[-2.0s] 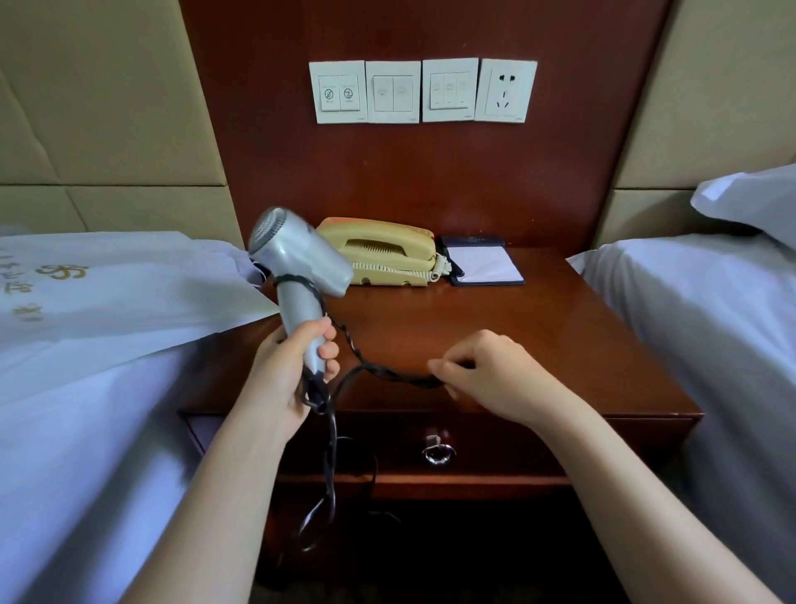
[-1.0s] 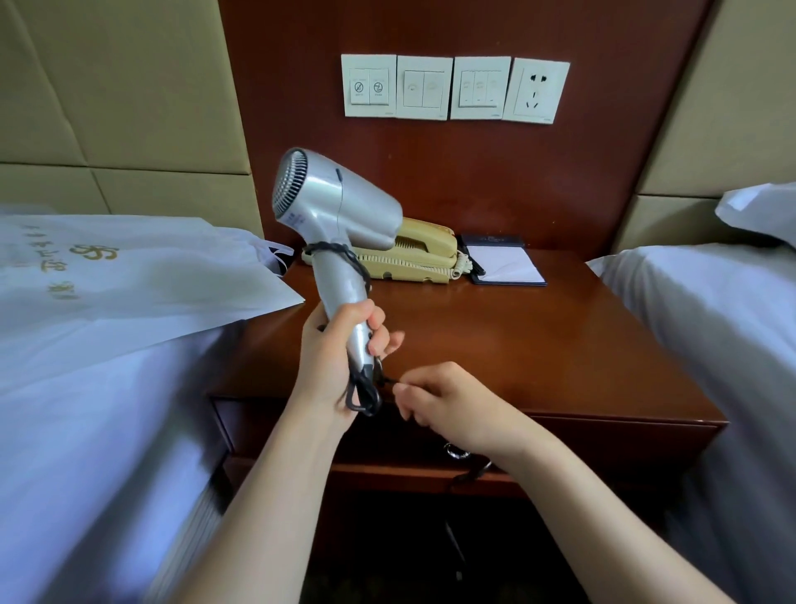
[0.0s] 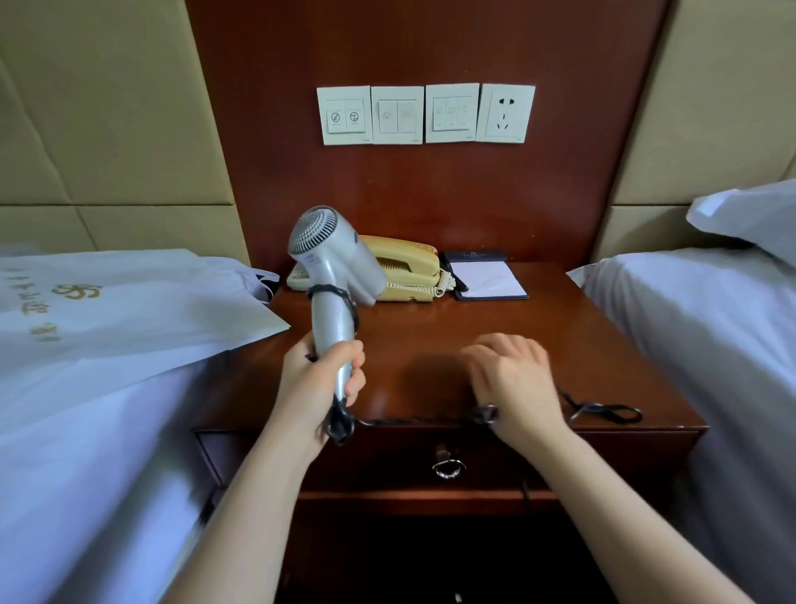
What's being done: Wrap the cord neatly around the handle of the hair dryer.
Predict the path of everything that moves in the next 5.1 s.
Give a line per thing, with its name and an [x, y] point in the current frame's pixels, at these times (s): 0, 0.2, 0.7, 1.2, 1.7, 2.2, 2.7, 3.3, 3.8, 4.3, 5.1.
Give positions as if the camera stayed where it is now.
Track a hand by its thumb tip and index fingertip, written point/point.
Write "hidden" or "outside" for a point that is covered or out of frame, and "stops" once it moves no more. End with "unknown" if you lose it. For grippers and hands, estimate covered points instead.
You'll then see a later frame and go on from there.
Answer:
silver hair dryer: [331, 281] [346, 275] [342, 278] [325, 272] [340, 283] [355, 299] [398, 304] [381, 344] [434, 412] [312, 281] [338, 271]
black power cord: [483, 415] [483, 434] [404, 385] [387, 391] [440, 335] [391, 387] [398, 411] [424, 316] [437, 344] [395, 358] [405, 312]
left hand: [360, 347]/[351, 351] [382, 336]/[372, 343] [386, 341]/[375, 359] [357, 334]/[350, 334] [368, 342]/[365, 344] [365, 361]/[352, 339] [394, 327]/[386, 331] [333, 354]/[350, 368] [366, 402]/[383, 438] [322, 315]/[330, 347] [310, 331]/[343, 340]
right hand: [477, 367]/[466, 363] [418, 357]/[393, 369] [374, 408]/[366, 420] [369, 393]/[363, 406] [442, 340]/[439, 354] [401, 391]/[412, 403] [378, 357]/[422, 393] [487, 284]/[531, 321] [536, 289]/[567, 331] [479, 371]/[527, 401] [454, 340]/[457, 371]

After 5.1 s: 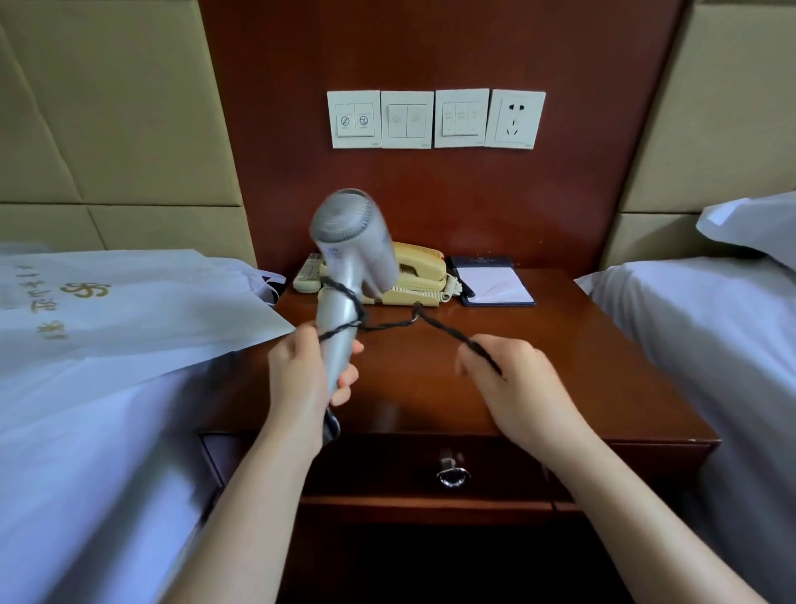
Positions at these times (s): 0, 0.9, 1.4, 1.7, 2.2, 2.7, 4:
silver hair dryer: [346, 274] [453, 363] [435, 376] [464, 394] [478, 378] [336, 279] [441, 391]
black power cord: [413, 316] [440, 363] [400, 353] [396, 345] [413, 411] [355, 355] [427, 389]
left hand: [317, 334]/[349, 343] [428, 381]/[421, 392] [416, 346]/[395, 396] [399, 363]/[368, 402] [407, 374]/[420, 421] [306, 330]/[338, 345] [431, 385]/[400, 395]
right hand: [462, 346]/[464, 377] [439, 305]/[435, 328] [400, 316]/[405, 341] [450, 302]/[499, 326] [491, 347]/[520, 367] [411, 406]/[422, 452] [434, 356]/[458, 365]

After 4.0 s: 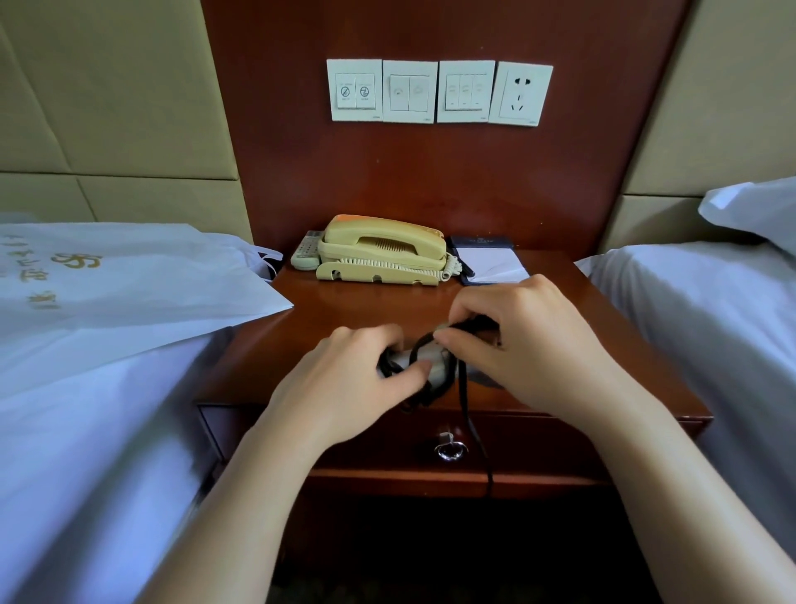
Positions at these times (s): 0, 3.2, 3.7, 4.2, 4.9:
silver hair dryer: [443, 364] hidden hidden [387, 259] [322, 267]
black power cord: [429, 361] [401, 334] [393, 326] [381, 315] [339, 314]
right hand: [438, 328]/[461, 337] [455, 366]/[427, 357] [468, 360]/[435, 341] [397, 358]/[399, 371] [419, 345]/[452, 387]

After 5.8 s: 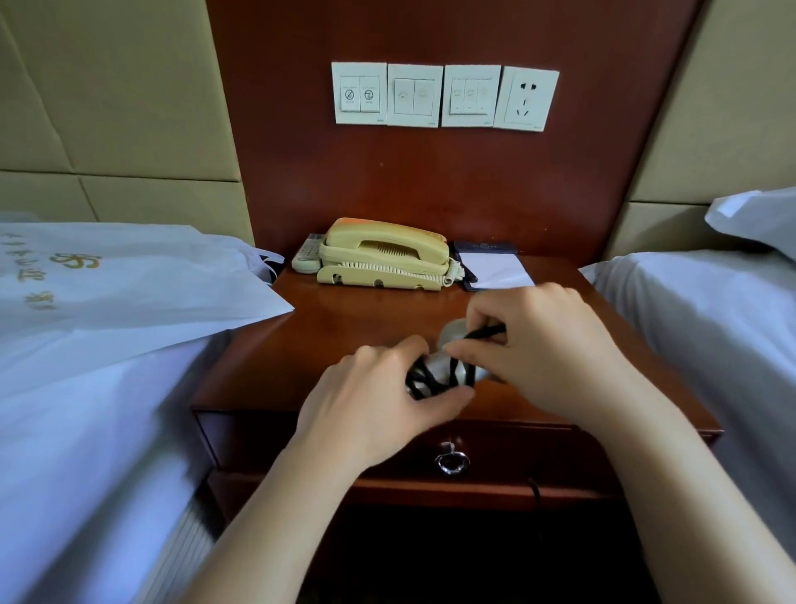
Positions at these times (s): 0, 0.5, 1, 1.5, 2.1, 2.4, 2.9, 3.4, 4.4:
silver hair dryer: [453, 359] [442, 376] [482, 399] [413, 290] [396, 319] [469, 367] [496, 430] [473, 404] [377, 268]
black power cord: [430, 376] [417, 382] [418, 379] [383, 353] [367, 364] [428, 394] [439, 406] [399, 396] [367, 326]
left hand: [473, 387]/[435, 363] [438, 379]/[394, 365] [422, 374]/[404, 399] [370, 310]/[389, 354] [346, 311]/[343, 354] [406, 320]/[406, 364] [469, 416]/[419, 415] [410, 372]/[383, 397] [353, 291]/[361, 312]
right hand: [438, 338]/[479, 338] [432, 350]/[457, 385] [520, 281]/[559, 323] [502, 323]/[509, 360] [412, 367]/[447, 390] [449, 321]/[484, 333] [428, 349]/[478, 357] [511, 309]/[545, 351] [436, 354]/[447, 382]

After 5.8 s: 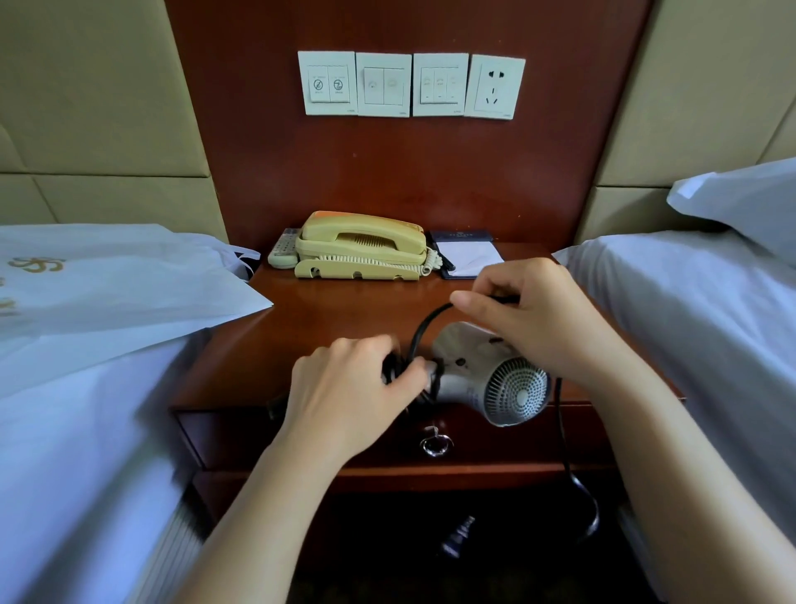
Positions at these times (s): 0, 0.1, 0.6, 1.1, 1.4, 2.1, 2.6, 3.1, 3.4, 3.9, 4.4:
silver hair dryer: [463, 379] [460, 385] [450, 361] [348, 267] [356, 278] [424, 353] [476, 415] [472, 418] [470, 420] [473, 429] [477, 400]
black power cord: [413, 367] [411, 375] [394, 401] [345, 332] [348, 332] [401, 377] [424, 413] [425, 411] [428, 424] [420, 417] [395, 413]
left hand: [427, 350]/[401, 356] [421, 350]/[389, 363] [396, 344]/[400, 389] [329, 297]/[374, 325] [320, 296]/[356, 337] [397, 323]/[374, 353] [429, 360]/[387, 403] [453, 389]/[420, 394] [435, 384]/[418, 414] [429, 377]/[398, 402] [421, 364]/[404, 402]
right hand: [446, 292]/[480, 320] [456, 296]/[488, 327] [481, 294]/[482, 331] [443, 352]/[453, 388] [417, 375]/[431, 403] [433, 302]/[436, 322] [421, 328]/[421, 331] [407, 332]/[404, 341] [404, 345]/[414, 352] [470, 333]/[505, 365] [487, 300]/[517, 338]

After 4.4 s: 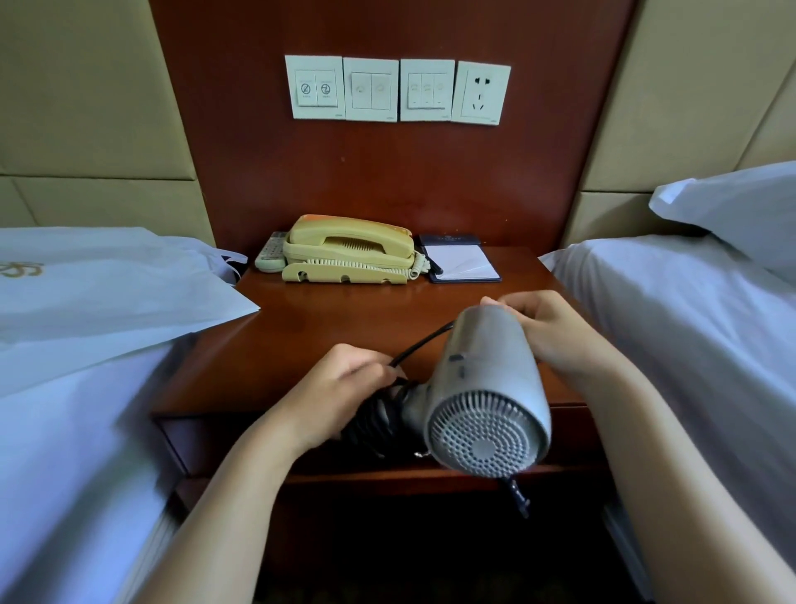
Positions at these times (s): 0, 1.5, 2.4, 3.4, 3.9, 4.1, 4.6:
silver hair dryer: [460, 403] [386, 298] [367, 300] [436, 370] [395, 322] [380, 304] [344, 261]
black power cord: [381, 417] [384, 339] [360, 331] [384, 384] [357, 347] [348, 334] [327, 306]
left hand: [405, 368]/[389, 406] [416, 370]/[386, 333] [380, 377]/[357, 321] [366, 327]/[368, 369] unknown
right hand: [471, 304]/[502, 342] [406, 322]/[418, 351] [386, 361]/[401, 378] [441, 300]/[459, 321] unknown

